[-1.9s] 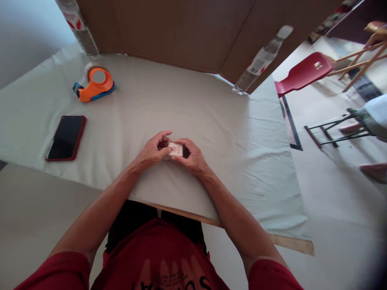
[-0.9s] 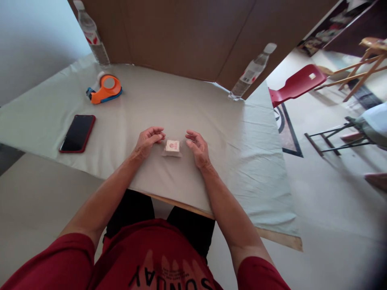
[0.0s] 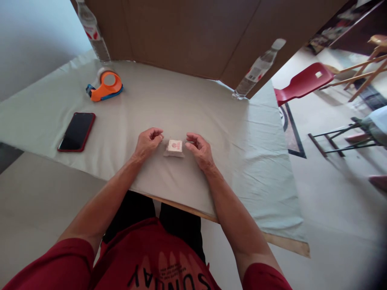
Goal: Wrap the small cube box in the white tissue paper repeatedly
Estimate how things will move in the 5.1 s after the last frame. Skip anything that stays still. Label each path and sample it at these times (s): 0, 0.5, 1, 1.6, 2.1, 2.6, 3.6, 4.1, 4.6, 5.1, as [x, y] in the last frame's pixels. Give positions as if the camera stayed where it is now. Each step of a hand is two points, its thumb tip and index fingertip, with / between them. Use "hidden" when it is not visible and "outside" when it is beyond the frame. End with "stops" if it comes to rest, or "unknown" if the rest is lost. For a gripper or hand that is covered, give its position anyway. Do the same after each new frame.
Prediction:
small cream cube box with red logo: [175, 147] [176, 145] [177, 149] [175, 154] [180, 139] [180, 139] [180, 139] [180, 139] [197, 129] [221, 132]
white tissue paper: [175, 149] [176, 147] [177, 147] [184, 144] [178, 141] [181, 131] [178, 130] [179, 142] stops
left hand: [163, 136]/[163, 133] [176, 147]/[170, 142] [178, 154]/[171, 144] [179, 151]/[180, 141] [169, 139]/[173, 133] [166, 135]/[163, 130] [162, 133]/[156, 123] [170, 141]/[171, 138] [173, 159]/[173, 134] [171, 161]/[173, 136]
right hand: [185, 143]/[185, 135] [176, 141]/[176, 137] [179, 134]/[178, 138] [198, 118]/[195, 124] [177, 138]/[187, 142] [187, 129]/[187, 135] [197, 126]/[198, 122] [186, 148]/[190, 155] [195, 138]/[197, 127] [194, 141]/[194, 129]

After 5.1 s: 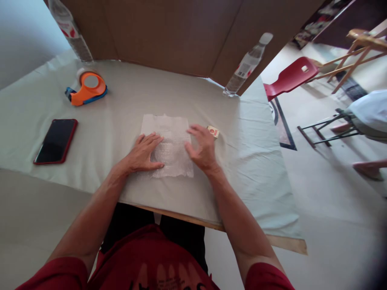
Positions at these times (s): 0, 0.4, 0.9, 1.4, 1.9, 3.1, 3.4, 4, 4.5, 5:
small cream cube box with red logo: [212, 132] [212, 132] [211, 133] [168, 146] [167, 145] [166, 145] [168, 144] [169, 148] [169, 149] [165, 151]
white tissue paper: [167, 146] [167, 146] [167, 146] [167, 146] [167, 146] [167, 144] [170, 138] [169, 137] stops
left hand: [163, 165]/[164, 139] [162, 159]/[161, 138] [163, 162]/[161, 138] [163, 163]/[161, 136] [163, 163]/[162, 136] [159, 162]/[161, 162] [163, 147]/[161, 148] [166, 145]/[163, 147] [166, 146]/[163, 149] [163, 146]/[160, 143]
right hand: [186, 143]/[185, 131] [163, 158]/[164, 144] [210, 140]/[213, 125] [171, 153]/[168, 136] [170, 153]/[168, 136] [170, 153]/[168, 137] [186, 146]/[177, 135] [175, 147]/[177, 149] [182, 141]/[183, 140] [164, 155]/[163, 149]

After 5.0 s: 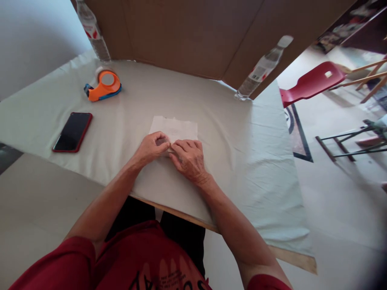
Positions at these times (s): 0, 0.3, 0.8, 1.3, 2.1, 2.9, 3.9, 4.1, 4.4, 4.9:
white tissue paper: [174, 135] [172, 136] [171, 136] [174, 134] [182, 134] [181, 138] [182, 137] [179, 137] [181, 137] [177, 133]
left hand: [168, 144]/[167, 141] [155, 142]/[155, 138] [155, 144]/[148, 143] [160, 147]/[156, 147] [170, 147]/[172, 148] [170, 149]/[177, 148] [170, 149]/[177, 147] [171, 148]/[177, 147] stops
right hand: [169, 153]/[169, 147] [168, 154]/[166, 146] [168, 150]/[167, 147] [167, 150]/[166, 148] [177, 148]/[172, 148] [186, 147]/[197, 139] [185, 143]/[197, 138] unknown

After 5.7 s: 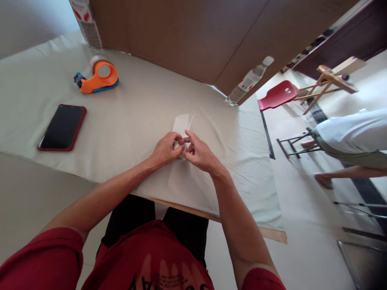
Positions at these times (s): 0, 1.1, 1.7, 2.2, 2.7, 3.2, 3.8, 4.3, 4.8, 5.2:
white tissue paper: [182, 133] [182, 138] [183, 137] [182, 138] [182, 137] [185, 136] [184, 149] [180, 151] [178, 147] [180, 145]
left hand: [181, 147]/[181, 142] [180, 147]/[188, 139] [180, 147]/[186, 135] [180, 146]/[186, 143] [181, 147]/[186, 143] [180, 146]/[182, 143] [180, 148]/[180, 141] [174, 154]/[181, 145] [177, 147]/[175, 146] [180, 143]/[173, 146]
right hand: [184, 152]/[182, 131] [187, 138]/[180, 135] [187, 135]/[182, 132] [186, 133]/[183, 131] unknown

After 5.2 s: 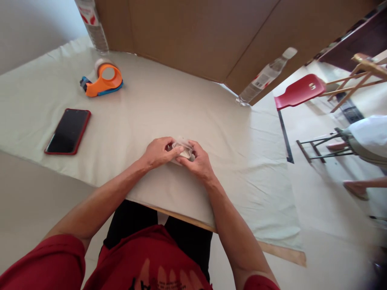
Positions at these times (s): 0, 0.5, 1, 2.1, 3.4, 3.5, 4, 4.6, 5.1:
small cream cube box with red logo: [183, 153] [182, 158] [180, 160] [180, 161] [178, 159] stops
white tissue paper: [183, 150] [183, 153] [181, 155] [180, 158] [177, 159] stops
left hand: [182, 148]/[176, 150] [183, 157]/[188, 148] [179, 158]/[184, 149] [181, 156]/[182, 151] [178, 152]/[181, 151] [178, 152]/[181, 152] [178, 153]/[181, 152] [179, 151]/[178, 151] [176, 149]/[176, 151]
right hand: [177, 158]/[182, 142] [180, 157]/[186, 140] [190, 145]/[188, 142] [186, 148]/[184, 151] [184, 155]/[181, 153] [184, 155]/[181, 152] [183, 156]/[179, 152] [183, 157]/[181, 151] [176, 162]/[176, 150]

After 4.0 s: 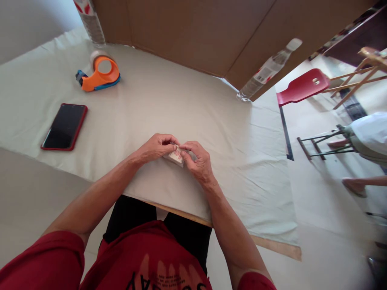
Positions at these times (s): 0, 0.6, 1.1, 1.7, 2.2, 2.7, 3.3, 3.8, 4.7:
left hand: [177, 149]/[179, 148] [178, 147]/[177, 147] [175, 145]/[175, 147] [176, 146]/[175, 146] [175, 144]/[175, 144] [173, 142]/[174, 143] [161, 127]/[160, 128] [162, 128]/[162, 130] [174, 154]/[182, 137]
right hand: [182, 152]/[178, 148] [182, 154]/[179, 147] [174, 158]/[175, 146] [178, 156]/[181, 140] [174, 159]/[177, 144] [177, 156]/[180, 141] [204, 141]/[201, 138] [201, 142]/[200, 139] [181, 140]/[178, 143]

